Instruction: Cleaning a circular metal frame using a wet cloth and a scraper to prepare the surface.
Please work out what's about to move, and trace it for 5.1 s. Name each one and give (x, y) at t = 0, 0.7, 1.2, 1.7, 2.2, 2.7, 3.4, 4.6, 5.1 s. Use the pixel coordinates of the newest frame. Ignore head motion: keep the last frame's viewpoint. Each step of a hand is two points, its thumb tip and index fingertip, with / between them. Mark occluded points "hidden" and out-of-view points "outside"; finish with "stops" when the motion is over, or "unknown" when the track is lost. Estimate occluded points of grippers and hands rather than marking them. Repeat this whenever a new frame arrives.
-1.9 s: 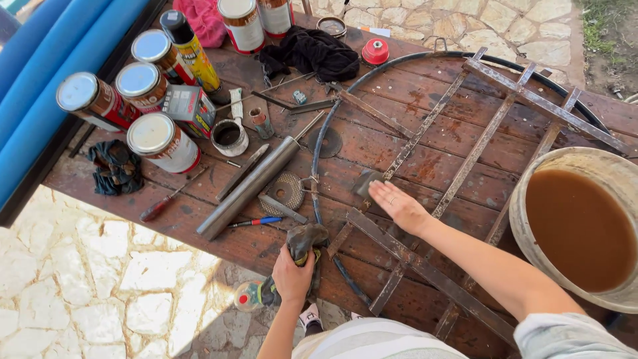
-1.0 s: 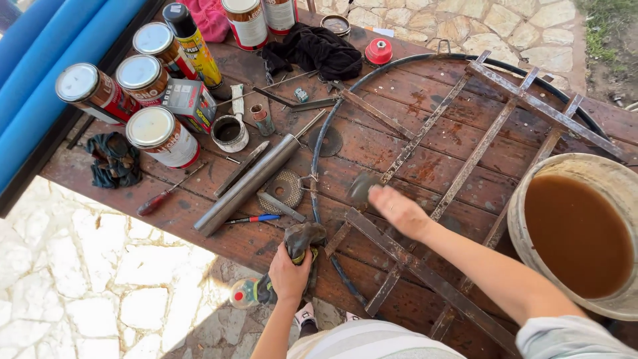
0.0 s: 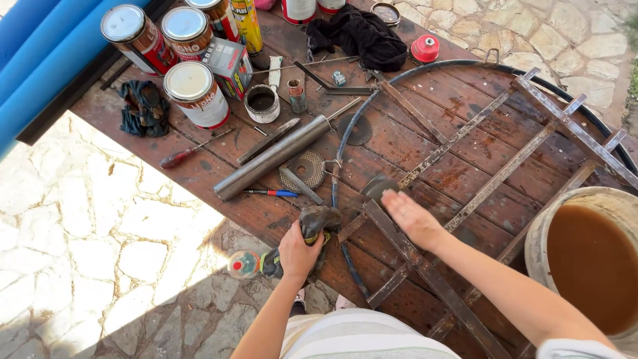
dark sandpaper sheet: (379, 188) (381, 193) (381, 189) (394, 182) (397, 181) (466, 183) (555, 257) (553, 265) (471, 191)
dirty grey and yellow cloth: (318, 222) (319, 223) (321, 223) (320, 224) (320, 223) (312, 219) (365, 196) (377, 183) (293, 217)
left hand: (320, 232)/(303, 223) (322, 232)/(304, 223) (321, 231)/(305, 221) (322, 232)/(305, 223) (322, 233)/(305, 223) (317, 222)/(302, 211) (390, 206)/(384, 179) (392, 192)/(380, 170) (298, 227)/(284, 213)
right hand: (408, 209)/(388, 195) (406, 209)/(390, 197) (413, 214)/(390, 198) (419, 214)/(391, 198) (422, 214)/(398, 196) (469, 202)/(478, 192) (548, 285)/(570, 274) (566, 281)/(543, 260) (489, 236)/(475, 196)

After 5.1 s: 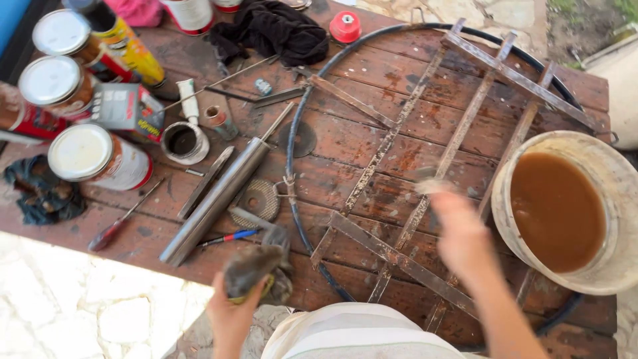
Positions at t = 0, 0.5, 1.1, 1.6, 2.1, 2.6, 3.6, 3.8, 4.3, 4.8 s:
dark sandpaper sheet: (431, 186) (338, 197) (339, 201) (345, 201) (344, 199) (338, 199) (350, 186) (347, 193) (344, 201) (341, 204)
dirty grey and yellow cloth: (257, 271) (269, 258) stops
left hand: (266, 281)/(245, 270) (270, 260)/(255, 267) (270, 261)/(256, 268) (271, 262)/(256, 270) (269, 263)/(255, 270) stops
right hand: (459, 230)/(436, 192) (366, 219)/(343, 210) (366, 223)/(344, 213) (374, 223)/(351, 215) (375, 215)/(347, 210) (368, 212)/(344, 208) (375, 210)/(351, 202) (371, 218)/(349, 212) (369, 217)/(348, 211) (366, 223)/(348, 214)

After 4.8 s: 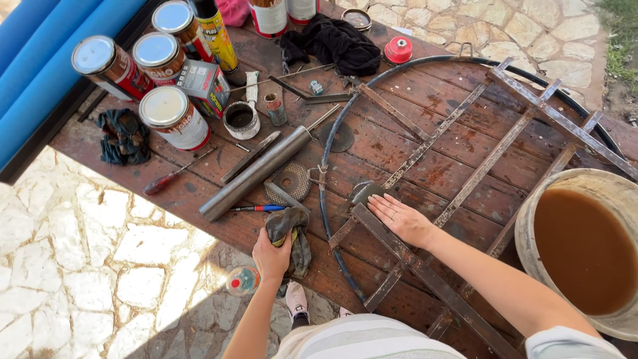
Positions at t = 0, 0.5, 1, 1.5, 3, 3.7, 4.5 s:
dark sandpaper sheet: (366, 193) (376, 181) (376, 182) (368, 189) (380, 201) stops
dirty grey and yellow cloth: (290, 232) (288, 231) (288, 229) (288, 229) (287, 233) (484, 296) (476, 267)
left hand: (288, 231)/(276, 235) (286, 229)/(274, 233) (286, 227)/(274, 231) (285, 226)/(273, 228) (291, 227)/(276, 225) (405, 281)/(402, 258) (369, 208)/(370, 184)
right hand: (386, 215)/(370, 202) (396, 207)/(370, 195) (400, 209)/(376, 194) (401, 206)/(367, 197) (403, 230)/(411, 192) (502, 312)/(512, 302) (450, 273)/(467, 266)

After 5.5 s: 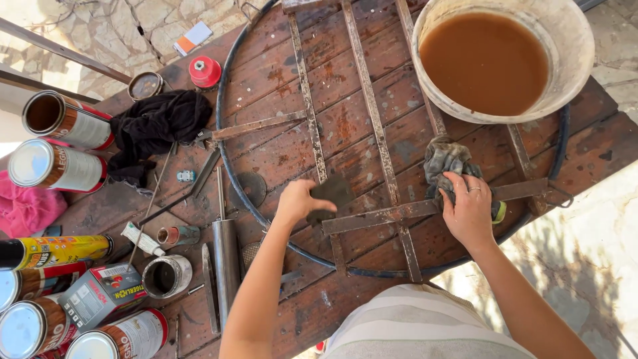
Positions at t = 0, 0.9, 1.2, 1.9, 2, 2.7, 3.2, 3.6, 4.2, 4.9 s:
dark sandpaper sheet: (330, 196) (328, 198) (327, 197) (331, 192) (326, 192) (323, 191) (318, 182) (316, 194) (322, 192) (319, 180)
left hand: (332, 207)/(314, 202) (331, 211)/(310, 205) (329, 209)/(312, 206) (335, 211)/(321, 204) (329, 214)/(320, 203) (334, 214)/(322, 209) (329, 208)/(313, 208) (327, 213)/(305, 221) (331, 212)/(315, 214) (326, 201)/(311, 210)

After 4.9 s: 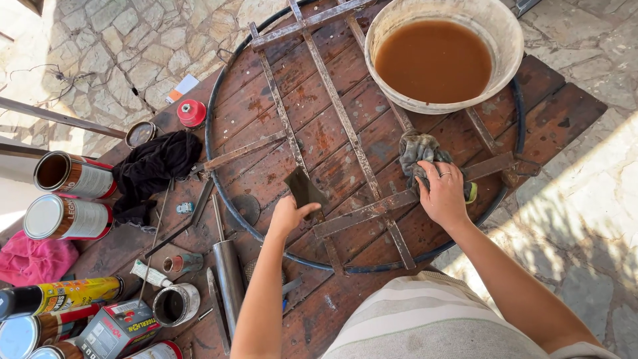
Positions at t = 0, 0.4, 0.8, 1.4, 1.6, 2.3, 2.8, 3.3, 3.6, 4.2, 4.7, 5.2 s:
dark sandpaper sheet: (304, 189) (313, 198) (316, 199) (312, 198) (314, 197) (316, 199) (318, 196) (304, 182) (310, 185) (311, 190) (309, 192) (319, 199)
left hand: (315, 208)/(302, 219) (321, 215)/(309, 216) (322, 216)/(308, 214) (326, 213)/(302, 223) (328, 214)/(300, 213) (329, 217)/(275, 205) (330, 218)/(319, 215) (322, 206)/(308, 218) (324, 210)/(310, 219) (324, 213)/(309, 223) (321, 213)/(306, 224) (328, 220)/(309, 228)

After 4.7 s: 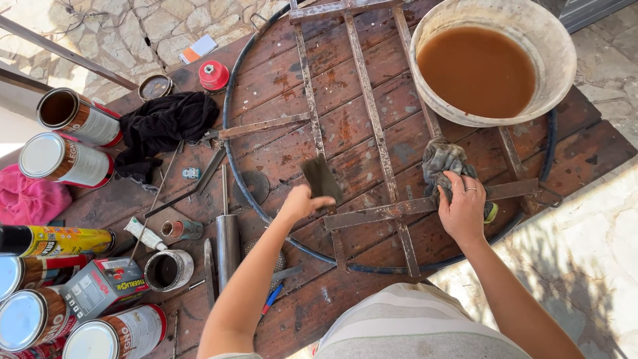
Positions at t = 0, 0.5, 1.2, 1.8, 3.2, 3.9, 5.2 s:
dark sandpaper sheet: (322, 179) (331, 188) (314, 166) (312, 152) (252, 228) (305, 219) (460, 84)
dirty grey and yellow cloth: (448, 167) (448, 166) (447, 166) (447, 163) (340, 150) (495, 184) (480, 174)
left hand: (330, 202)/(313, 211) (337, 211)/(316, 215) (327, 190)/(309, 201) (328, 176)/(313, 186) (281, 237)/(263, 260) (332, 237)/(313, 258) (441, 83)/(469, 50)
right hand: (440, 188)/(446, 172) (440, 186)/(446, 171) (440, 186)/(446, 171) (440, 184)/(446, 170) (313, 195)/(323, 158) (495, 198)/(506, 178) (473, 189)/(467, 169)

